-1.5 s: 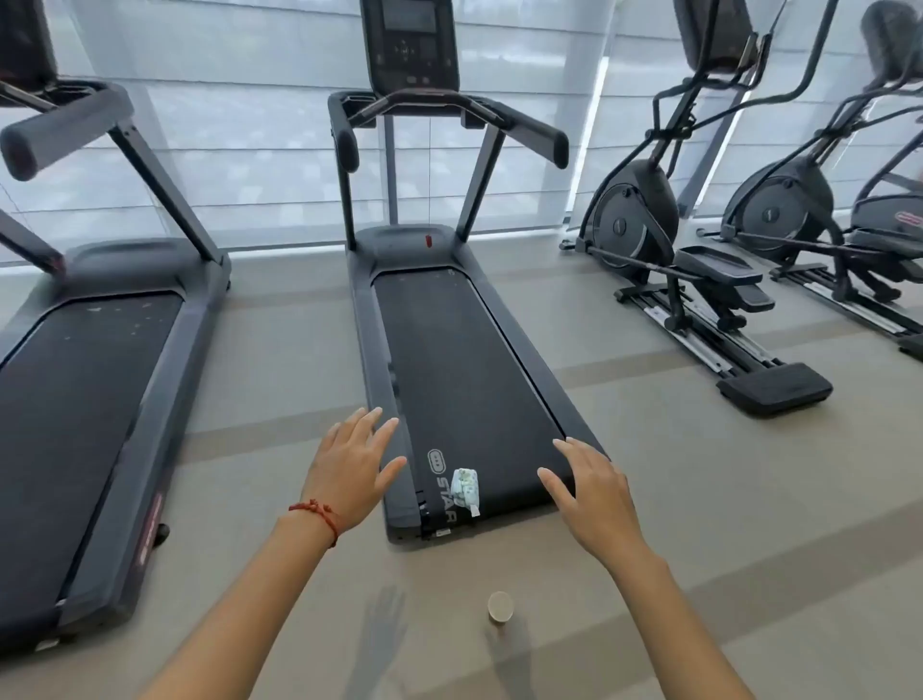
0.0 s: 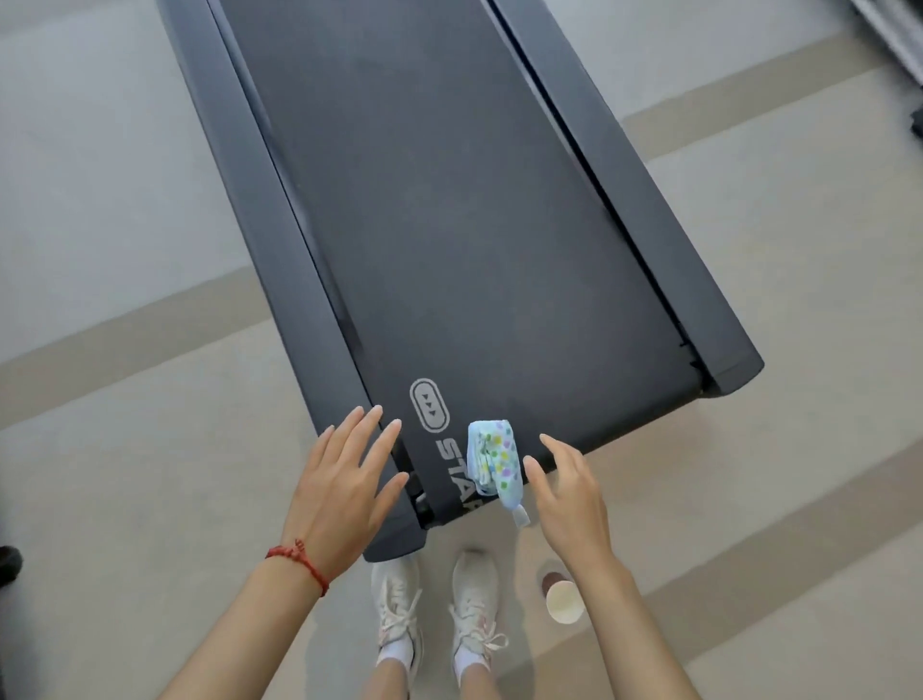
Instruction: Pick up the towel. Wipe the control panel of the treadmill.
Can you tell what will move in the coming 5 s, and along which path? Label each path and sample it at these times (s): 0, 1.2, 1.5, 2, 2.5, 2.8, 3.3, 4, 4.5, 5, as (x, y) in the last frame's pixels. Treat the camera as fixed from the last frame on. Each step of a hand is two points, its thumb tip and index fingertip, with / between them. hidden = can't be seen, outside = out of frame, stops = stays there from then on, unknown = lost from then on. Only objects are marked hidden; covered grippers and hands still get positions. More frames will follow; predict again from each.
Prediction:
light blue polka-dot towel: (495, 459) (465, 451) (456, 450) (353, 504) hidden hidden hidden hidden hidden hidden
left hand: (408, 453)/(391, 427) (400, 449)/(387, 433) (370, 441)/(357, 417) (5, 503)/(64, 420) unknown
right hand: (531, 456)/(539, 430) (465, 435)/(476, 436) (459, 416)/(467, 413) (359, 372)/(371, 408) unknown

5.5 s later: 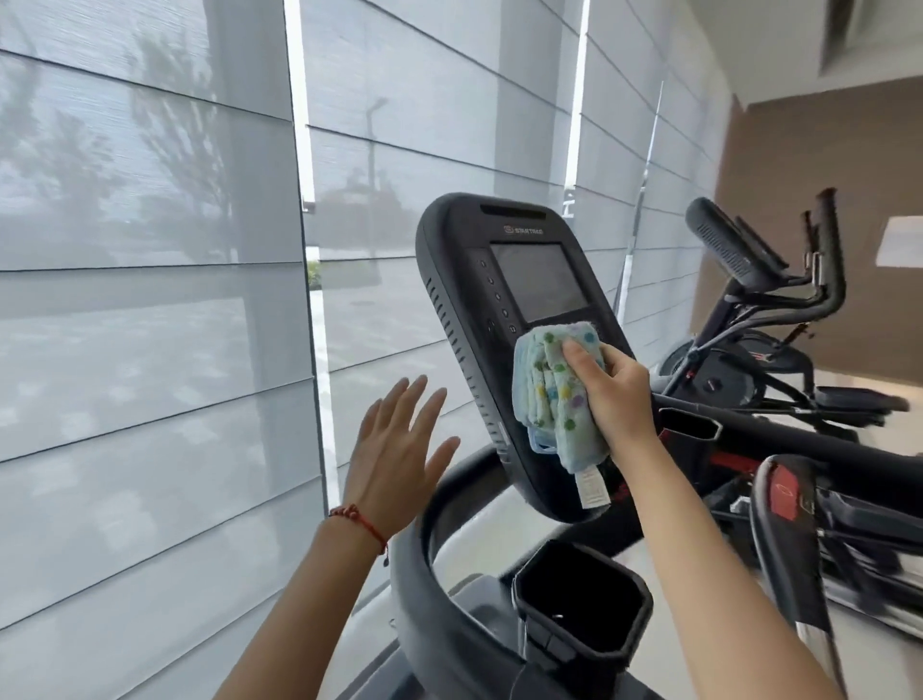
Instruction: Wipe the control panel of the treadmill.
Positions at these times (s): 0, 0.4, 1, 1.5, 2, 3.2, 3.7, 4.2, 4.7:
light blue polka-dot towel: (558, 391) (568, 310) (533, 296) (550, 265) (526, 267) (581, 287) (520, 291) (493, 281) (472, 257)
left hand: (452, 434)/(435, 400) (471, 348)/(453, 317) (474, 300)/(453, 264) (473, 299)/(451, 261) (472, 295)/(451, 259) (472, 292)/(451, 258) (471, 294)/(450, 259) (447, 262)/(431, 231) (435, 260)/(421, 236)
right hand: (562, 341)/(560, 359) (576, 268)/(573, 284) (533, 267)/(542, 275) (541, 241)/(556, 250) (515, 251)/(528, 257) (578, 263)/(581, 281) (515, 272)/(519, 282) (489, 252)/(496, 248) (473, 229)/(469, 229)

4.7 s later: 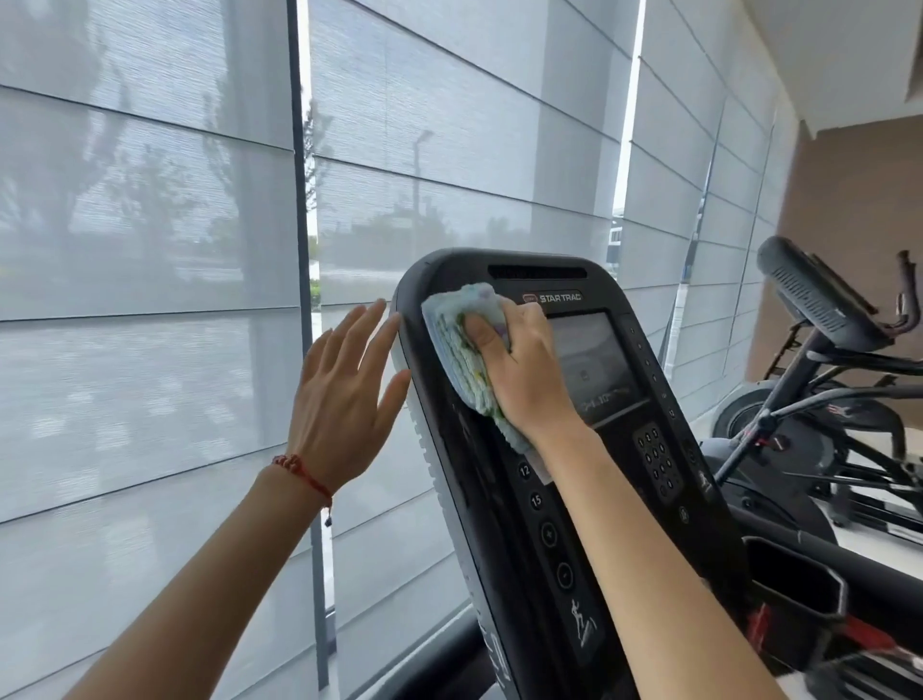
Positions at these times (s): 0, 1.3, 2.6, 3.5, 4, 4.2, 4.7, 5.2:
light blue polka-dot towel: (469, 349) (601, 501) (585, 541) (671, 544) (656, 429) (700, 479) (679, 588) (710, 549)
left hand: (407, 357)/(393, 313) (499, 411)/(493, 380) (495, 410)/(492, 376) (544, 484)/(540, 465) stops
right hand: (469, 310)/(468, 304) (609, 457)/(618, 429) (603, 511)/(596, 456) (685, 510)/(691, 482) (676, 392)/(667, 384) (716, 445)/(708, 442) (707, 551)/(710, 525) (736, 521)/(734, 509)

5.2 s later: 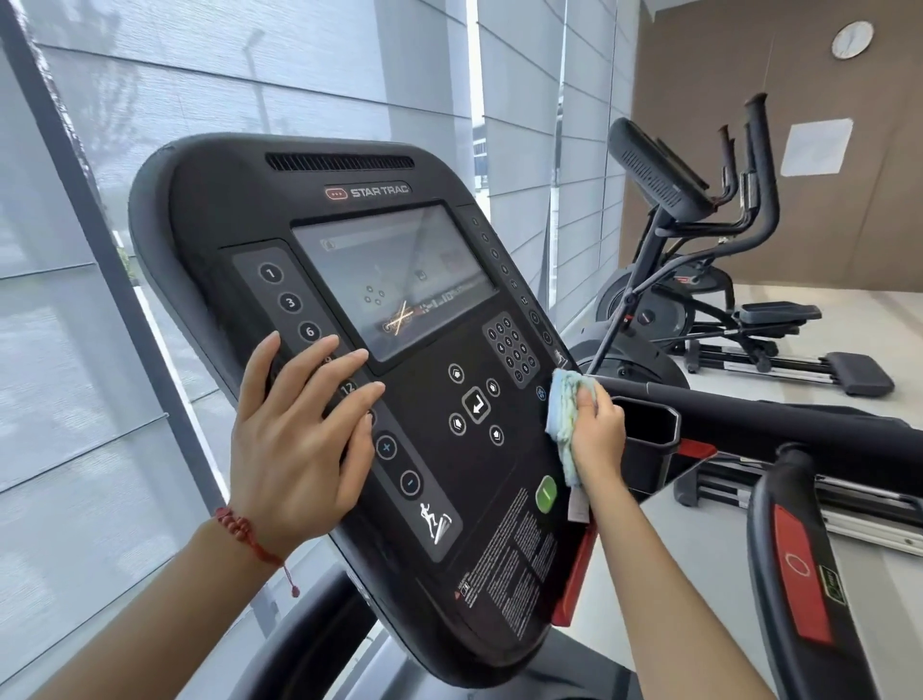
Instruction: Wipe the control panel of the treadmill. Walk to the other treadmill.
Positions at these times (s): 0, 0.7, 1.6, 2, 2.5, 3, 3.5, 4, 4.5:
light blue polka-dot towel: (568, 416) (460, 213) (494, 421) (473, 521) (383, 646) outside hidden hidden hidden
left hand: (361, 397)/(368, 381) (364, 400)/(373, 386) (364, 403)/(366, 388) (338, 532)/(316, 459) outside unknown
right hand: (585, 385)/(586, 376) (471, 176)/(471, 178) (505, 383)/(514, 359) (484, 468)/(490, 434) (385, 577)/(396, 519) unknown

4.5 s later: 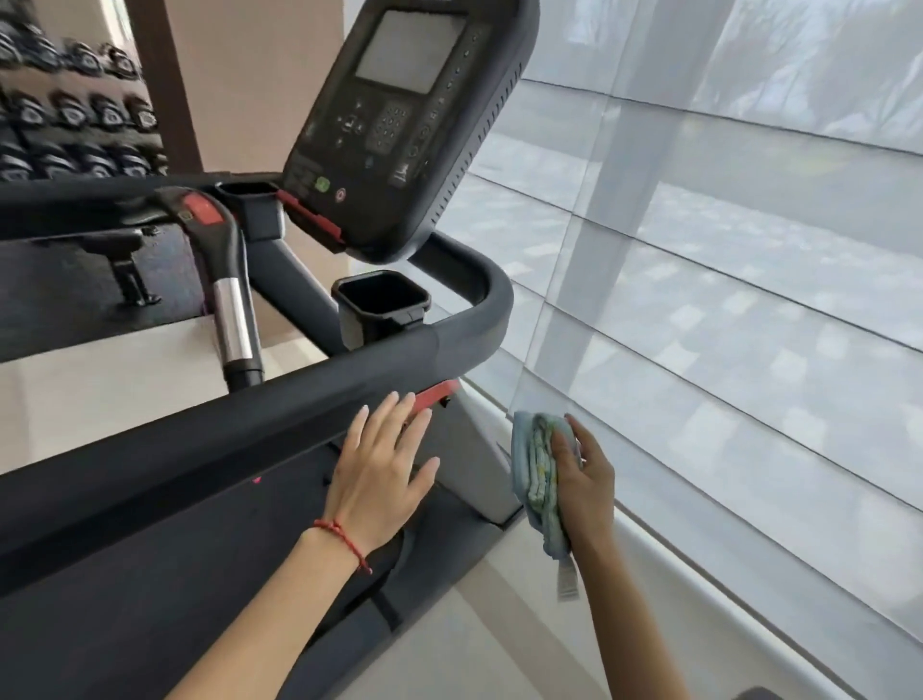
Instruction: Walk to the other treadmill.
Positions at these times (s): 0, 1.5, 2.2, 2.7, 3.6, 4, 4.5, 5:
light blue polka-dot towel: (541, 473) outside hidden hidden hidden hidden hidden hidden
right hand: (551, 430)/(558, 412) outside unknown

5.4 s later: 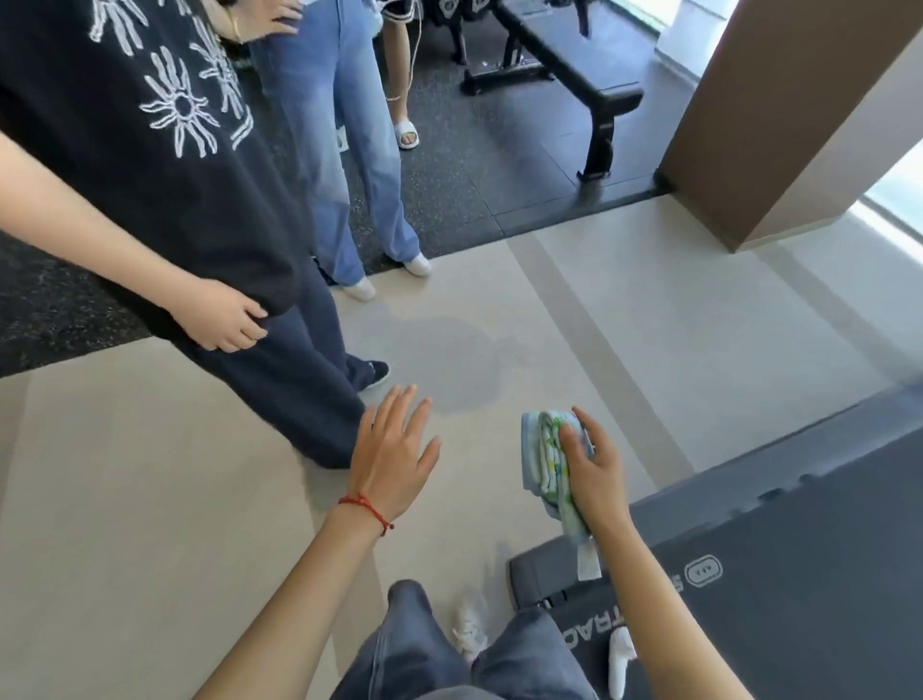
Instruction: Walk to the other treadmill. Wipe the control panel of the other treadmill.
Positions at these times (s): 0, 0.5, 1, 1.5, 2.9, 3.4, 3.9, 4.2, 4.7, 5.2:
light blue polka-dot towel: (552, 466) (616, 339) (700, 293) (865, 233) outside outside outside outside outside outside
left hand: (434, 435)/(422, 410) (535, 276)/(532, 265) (641, 226)/(647, 218) (798, 173)/(794, 172) outside outside outside outside outside outside
right hand: (564, 420)/(567, 403) (643, 307)/(652, 308) (735, 270)/(747, 279) (911, 206)/(917, 220) outside outside outside outside unknown

